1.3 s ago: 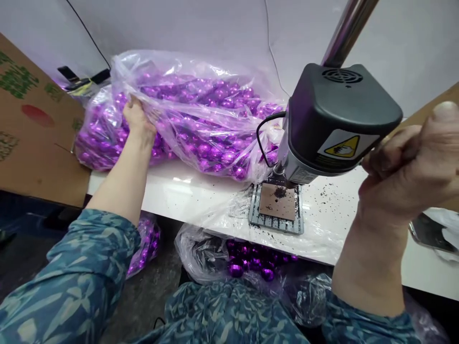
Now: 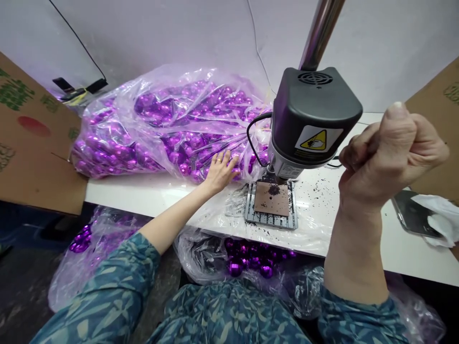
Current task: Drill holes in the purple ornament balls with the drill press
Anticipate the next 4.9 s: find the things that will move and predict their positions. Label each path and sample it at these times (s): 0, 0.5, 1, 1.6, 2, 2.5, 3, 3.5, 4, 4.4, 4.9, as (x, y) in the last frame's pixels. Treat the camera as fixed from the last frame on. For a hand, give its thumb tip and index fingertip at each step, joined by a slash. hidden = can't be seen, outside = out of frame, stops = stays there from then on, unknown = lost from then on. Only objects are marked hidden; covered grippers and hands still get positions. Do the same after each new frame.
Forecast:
drill press feed lever: (342, 158) (340, 158) (339, 158) (341, 159) (340, 159) (338, 162) (339, 164) (339, 166) (338, 166) (331, 172) (328, 176)
shiny purple ornament ball: hidden (242, 166) (242, 166) (245, 165) (243, 169) (255, 185) (262, 187) (271, 190) (274, 195) stops
left hand: (233, 170)/(236, 163) (214, 176)/(223, 175) (227, 174)/(227, 178) (244, 174)/(252, 165) (240, 168)/(237, 157) (253, 182)/(249, 175) (259, 186)/(254, 177) (270, 193)/(265, 182) (275, 204)/(271, 187) stops
right hand: (398, 104)/(361, 154) (395, 105)/(364, 155) (398, 108)/(364, 160) (398, 109)/(364, 158) (396, 109)/(367, 159) (396, 115)/(365, 156) (397, 122)/(364, 156) (396, 126)/(369, 157) (398, 123)/(369, 157) (379, 157)/(362, 193) (355, 188)/(356, 205)

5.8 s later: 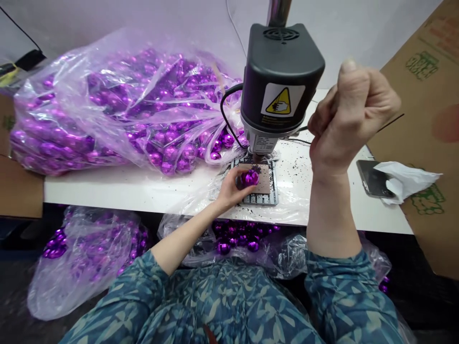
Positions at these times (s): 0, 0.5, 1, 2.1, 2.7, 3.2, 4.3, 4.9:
drill press feed lever: (308, 128) (309, 126) (308, 128) (309, 132) (311, 132) (310, 132) (302, 140) (302, 139)
shiny purple ornament ball: hidden hidden (219, 156) (241, 172) (249, 170) (254, 174) stops
left hand: (256, 189)/(251, 176) (224, 166)/(231, 162) (221, 165)/(222, 149) (241, 169)/(241, 164) (250, 174)/(249, 162) (256, 182)/(254, 168) stops
right hand: (371, 52)/(336, 116) (358, 62)/(331, 120) (357, 67)/(333, 124) (357, 78)/(336, 129) (361, 78)/(335, 130) (364, 76)/(337, 130) (332, 135)/(327, 166) (332, 127)/(328, 162)

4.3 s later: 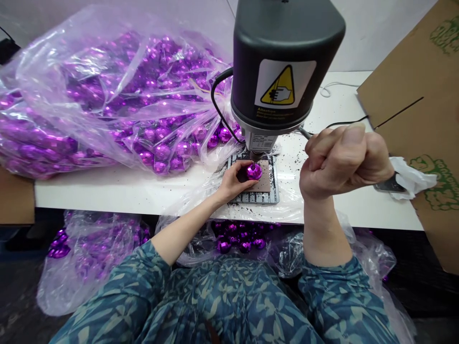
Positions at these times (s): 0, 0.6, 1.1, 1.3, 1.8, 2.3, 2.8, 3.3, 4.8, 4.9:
drill press feed lever: (307, 136) (307, 134) (314, 116) (313, 115) (316, 117) (313, 122) (314, 124) (314, 126) (313, 122) (313, 122)
shiny purple ornament ball: hidden hidden hidden hidden (219, 134) (237, 162) (247, 165) (252, 171) (243, 182) (241, 208)
left hand: (257, 181)/(251, 164) (258, 181)/(252, 164) (243, 240)/(247, 226) (226, 159)/(235, 154) (223, 142)/(220, 126) (234, 156)/(235, 150) (251, 172)/(243, 157) (256, 180)/(251, 164) (253, 192)/(243, 177) (250, 215)/(244, 195)
right hand: (348, 131)/(337, 166) (348, 120)/(339, 163) (395, 14)/(337, 110) (404, 10)/(344, 113) (399, 18)/(345, 110) (398, 33)/(342, 113) (403, 36)/(350, 114) (396, 42)/(352, 117) (385, 33)/(345, 121) (392, 25)/(342, 111)

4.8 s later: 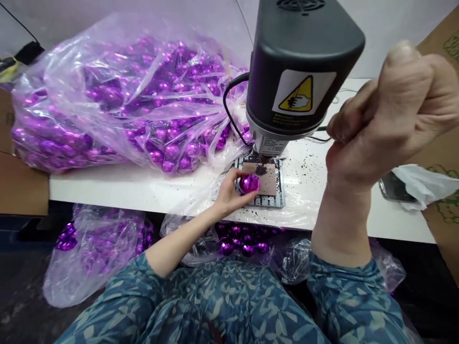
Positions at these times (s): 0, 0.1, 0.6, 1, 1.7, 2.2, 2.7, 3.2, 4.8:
drill press feed lever: (327, 129) (327, 129) (327, 127) (328, 131) (329, 133) (321, 141) (316, 147) (326, 133) (329, 125)
shiny purple ornament ball: (250, 184) (247, 211) hidden hidden hidden hidden hidden hidden hidden
shiny purple ornament ball: hidden hidden (225, 133) (237, 151) (257, 172) (260, 175) (260, 175) (259, 175) hidden
left hand: (259, 195)/(249, 180) (255, 218)/(250, 198) (225, 141)/(229, 137) (236, 148)/(233, 141) (260, 181)/(254, 164) (262, 185)/(258, 167) (263, 185)/(258, 167) (262, 184)/(255, 168) (235, 135)/(229, 128)
right hand: (407, 48)/(360, 129) (413, 40)/(357, 120) (419, 46)/(361, 125) (417, 59)/(360, 133) (416, 70)/(360, 134) (376, 124)/(353, 170) (343, 163)/(344, 184) (402, 67)/(359, 135) (425, 31)/(362, 121)

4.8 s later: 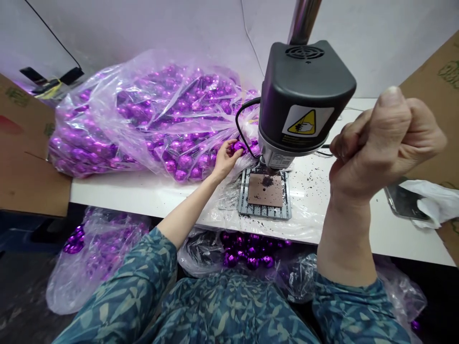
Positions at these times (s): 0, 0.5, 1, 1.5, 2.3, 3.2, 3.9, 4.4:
drill press feed lever: (331, 146) (330, 149) (331, 151) (324, 159) (328, 151) (330, 143) (330, 149) (331, 151)
shiny purple ornament ball: (239, 148) (257, 178) (266, 187) (266, 186) (266, 185) hidden hidden hidden
shiny purple ornament ball: hidden (244, 152) (244, 152) (244, 152) (244, 152) (236, 142) (258, 180) (268, 187)
left hand: (243, 149)/(238, 142) (256, 178)/(256, 169) (269, 195)/(266, 179) (271, 196)/(265, 179) (270, 194)/(264, 179) (239, 152)/(245, 144) (258, 184)/(254, 171) (267, 195)/(265, 179)
right hand: (398, 86)/(359, 144) (393, 99)/(357, 146) (396, 101)/(363, 147) (372, 150)/(356, 186) (382, 112)/(358, 162) (393, 80)/(355, 137) (398, 93)/(359, 138) (395, 98)/(361, 142)

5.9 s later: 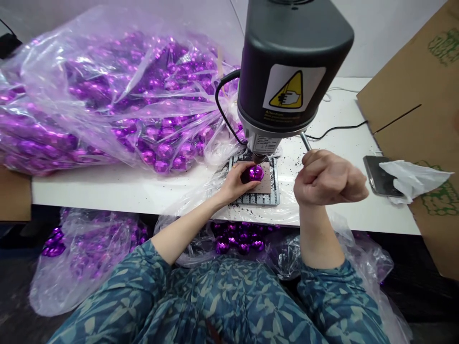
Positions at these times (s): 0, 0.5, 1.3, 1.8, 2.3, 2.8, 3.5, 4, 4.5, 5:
drill press feed lever: (307, 144) (319, 123) (318, 125) (319, 126) (319, 127) (317, 130) (319, 132) (315, 135) (309, 141) (321, 125)
shiny purple ornament ball: (256, 173) (235, 220) hidden hidden hidden hidden hidden hidden hidden hidden
shiny purple ornament ball: hidden hidden hidden hidden hidden (232, 157) (252, 171) stops
left hand: (259, 182)/(256, 165) (249, 238)/(246, 218) (225, 150)/(231, 151) (217, 134)/(213, 123) (212, 143)/(213, 130) (229, 153)/(231, 147) (255, 181)/(252, 163) stops
right hand: (331, 159)/(329, 178) (407, 39)/(345, 122) (402, 53)/(350, 132) (404, 57)/(352, 137) (400, 75)/(344, 143) (397, 77)/(341, 143) (396, 76)/(353, 144) (376, 102)/(346, 158) (342, 152)/(337, 175) (402, 35)/(352, 117)

